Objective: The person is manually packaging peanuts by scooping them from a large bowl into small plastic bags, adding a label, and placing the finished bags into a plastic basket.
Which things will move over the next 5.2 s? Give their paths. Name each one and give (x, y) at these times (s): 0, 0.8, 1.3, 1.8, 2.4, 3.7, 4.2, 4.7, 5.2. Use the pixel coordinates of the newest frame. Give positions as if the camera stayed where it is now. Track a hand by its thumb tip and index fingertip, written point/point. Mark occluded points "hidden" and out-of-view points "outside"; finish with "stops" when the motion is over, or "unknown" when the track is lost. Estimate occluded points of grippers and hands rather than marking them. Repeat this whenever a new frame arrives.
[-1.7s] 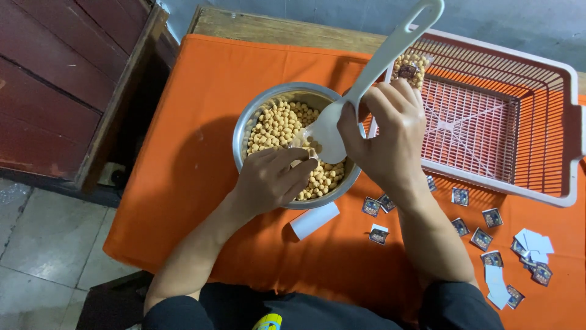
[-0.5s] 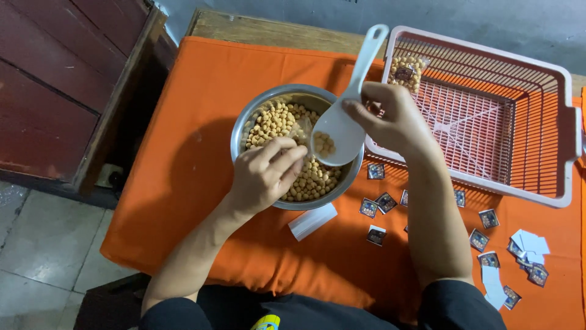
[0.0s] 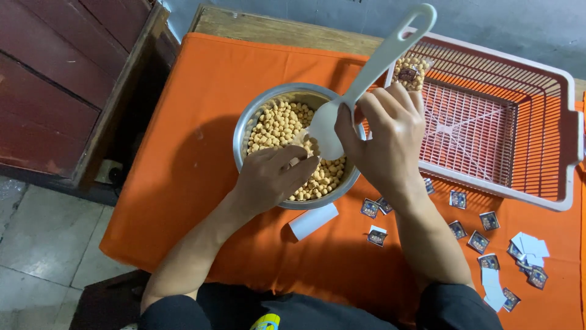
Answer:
white plastic scoop spoon: (353, 99) (321, 107) stops
small clear bag of peanuts: (305, 147) (307, 168) (319, 138) (311, 139) (309, 144) (307, 153) (324, 177) (328, 205) (329, 249)
left hand: (310, 166)/(318, 161) (304, 144)/(309, 148) (331, 180)/(327, 102) (334, 161)/(339, 139) (326, 165)/(330, 143) (323, 164)/(331, 153) (337, 177)/(343, 169) (339, 201)/(350, 191) (343, 248)/(351, 237)
right hand: (349, 103)/(359, 123) (337, 155)/(315, 101) (314, 152)/(320, 85) (320, 147)/(316, 99) (316, 145)/(312, 106) (318, 146)/(317, 107) (309, 158)/(306, 125) (389, 79)/(385, 86) (431, 123)/(431, 103)

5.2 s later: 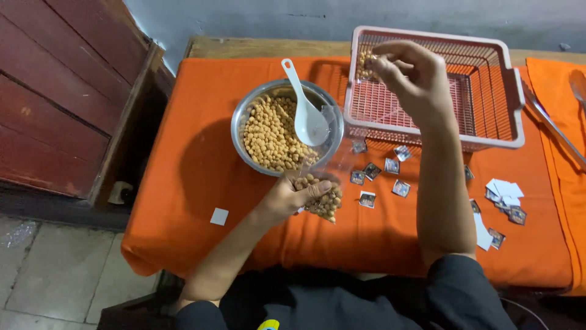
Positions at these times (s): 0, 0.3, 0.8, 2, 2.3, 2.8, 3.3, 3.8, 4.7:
small clear bag of peanuts: (320, 191) (331, 206) (336, 197) (346, 201) (340, 201) (347, 201) (344, 203) (342, 205) (336, 206)
small dark label sticker: (367, 200) (367, 200) (367, 200) (367, 200) (367, 200) (367, 200) (367, 200) (371, 200) (334, 206)
left hand: (330, 185)/(336, 180) (337, 193)/(335, 165) (341, 222)/(338, 180) (335, 207)/(329, 185) (337, 209)/(341, 185) (333, 212)/(340, 185) (342, 209)/(348, 190) (341, 212)/(344, 192) (332, 217)/(333, 190)
right hand: (371, 65)/(371, 54) (322, 240)/(304, 181) (326, 215)/(328, 180) (348, 204)/(371, 184) (342, 207)/(341, 191) (354, 209)/(364, 185) (373, 197)/(372, 186) (369, 203)/(366, 201) (338, 201)/(339, 200)

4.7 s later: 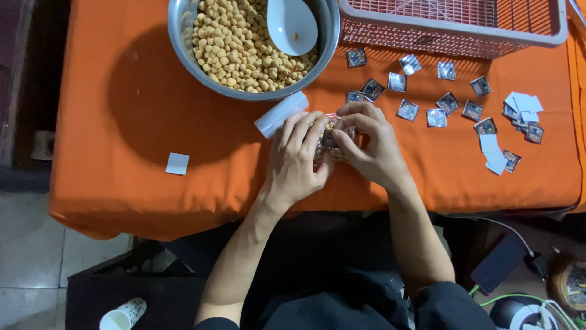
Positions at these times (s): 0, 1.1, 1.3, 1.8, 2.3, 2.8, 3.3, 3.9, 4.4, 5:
small clear bag of peanuts: (333, 139) (336, 138) (332, 139) (332, 137) (332, 140) (329, 138) (328, 144) (329, 147) (329, 155) outside
small dark label sticker: (330, 139) (337, 134) (334, 142) (329, 140) (330, 143) (326, 143) (328, 145) (324, 148) (328, 156) hidden
left hand: (327, 154)/(329, 118) (326, 142)/(332, 121) (324, 139)/(331, 128) (325, 151)/(327, 134) (323, 154)/(325, 137) (322, 154)/(323, 139) (309, 143)/(311, 128) (300, 142)/(301, 128) (302, 143)/(303, 128) (321, 140)/(320, 128)
right hand: (336, 132)/(336, 131) (338, 133)/(335, 120) (352, 127)/(345, 127) (338, 145)/(339, 136) (341, 146)/(343, 137) (337, 148)/(337, 141) (346, 142)/(339, 111) (328, 154)/(320, 122) (328, 168)/(315, 133) outside

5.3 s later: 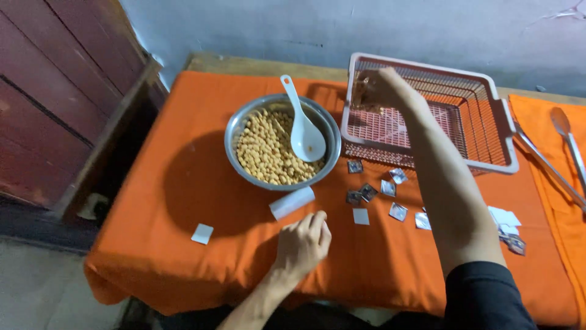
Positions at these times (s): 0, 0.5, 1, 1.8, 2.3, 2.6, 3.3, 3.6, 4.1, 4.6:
empty clear plastic bag: hidden hidden hidden hidden (329, 193) (352, 181) (355, 187) (364, 184) (334, 184) (339, 179)
left hand: (322, 222)/(324, 218) (324, 219)/(324, 216) (321, 244)/(326, 238) (351, 211)/(348, 176) (347, 202)/(346, 166) (339, 202)/(348, 183) (335, 195)/(338, 192) (340, 199)/(340, 190) (337, 186)/(334, 190) (344, 195)/(340, 190)
right hand: (359, 96)/(356, 88) (360, 98)/(358, 81) (308, 214)/(308, 212) (323, 206)/(323, 207) (339, 186)/(334, 187) (362, 166)/(351, 163) (383, 153)/(380, 143) (401, 136)/(402, 134) (335, 195)/(347, 192) (346, 192)/(344, 191)

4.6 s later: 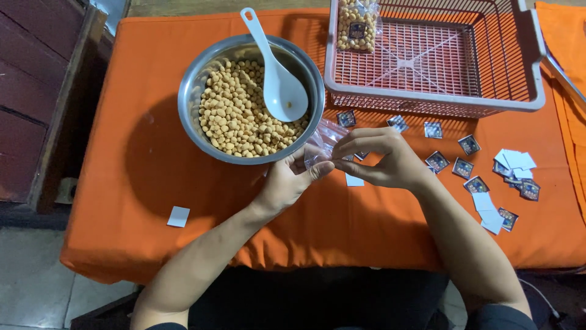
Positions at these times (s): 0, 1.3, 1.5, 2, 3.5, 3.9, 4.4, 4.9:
empty clear plastic bag: (325, 145) (337, 145) (339, 153) (324, 147) (315, 168) (317, 166) (318, 166) (316, 153)
left hand: (333, 162)/(328, 155) (332, 169)/(333, 174) (326, 178)/(319, 179) (302, 173)/(302, 175) (314, 171)/(311, 173) (297, 170)/(295, 174) (314, 172)/(315, 173) (300, 174)/(309, 168)
right hand: (333, 163)/(331, 162) (359, 134)/(354, 129) (359, 162)/(358, 176) (354, 154)/(358, 168) (326, 167)/(330, 148) (337, 165)/(348, 181) (333, 162)/(344, 160) (342, 176)/(341, 178)

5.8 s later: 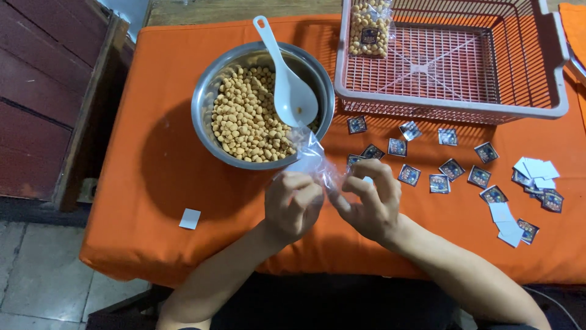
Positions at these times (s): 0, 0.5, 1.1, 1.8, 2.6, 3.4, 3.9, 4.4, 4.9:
empty clear plastic bag: (314, 160) (316, 167) (319, 161) (315, 161) (316, 159) (313, 160) (321, 159) (325, 155) (316, 192)
left hand: (319, 184)/(319, 191) (300, 177)/(304, 194) (315, 176)/(309, 172) (310, 172)/(306, 168) (306, 173)/(301, 172) (312, 174)/(301, 162) (298, 178)/(310, 171) (308, 173)/(311, 163) (311, 189)/(292, 135)
right hand: (335, 177)/(345, 184) (348, 172)/(353, 189) (343, 169)/(350, 167) (342, 169)/(343, 173) (338, 173)/(346, 171) (329, 173)/(336, 158) (353, 166)/(340, 168) (350, 165)/(344, 168) (341, 181)/(345, 185)

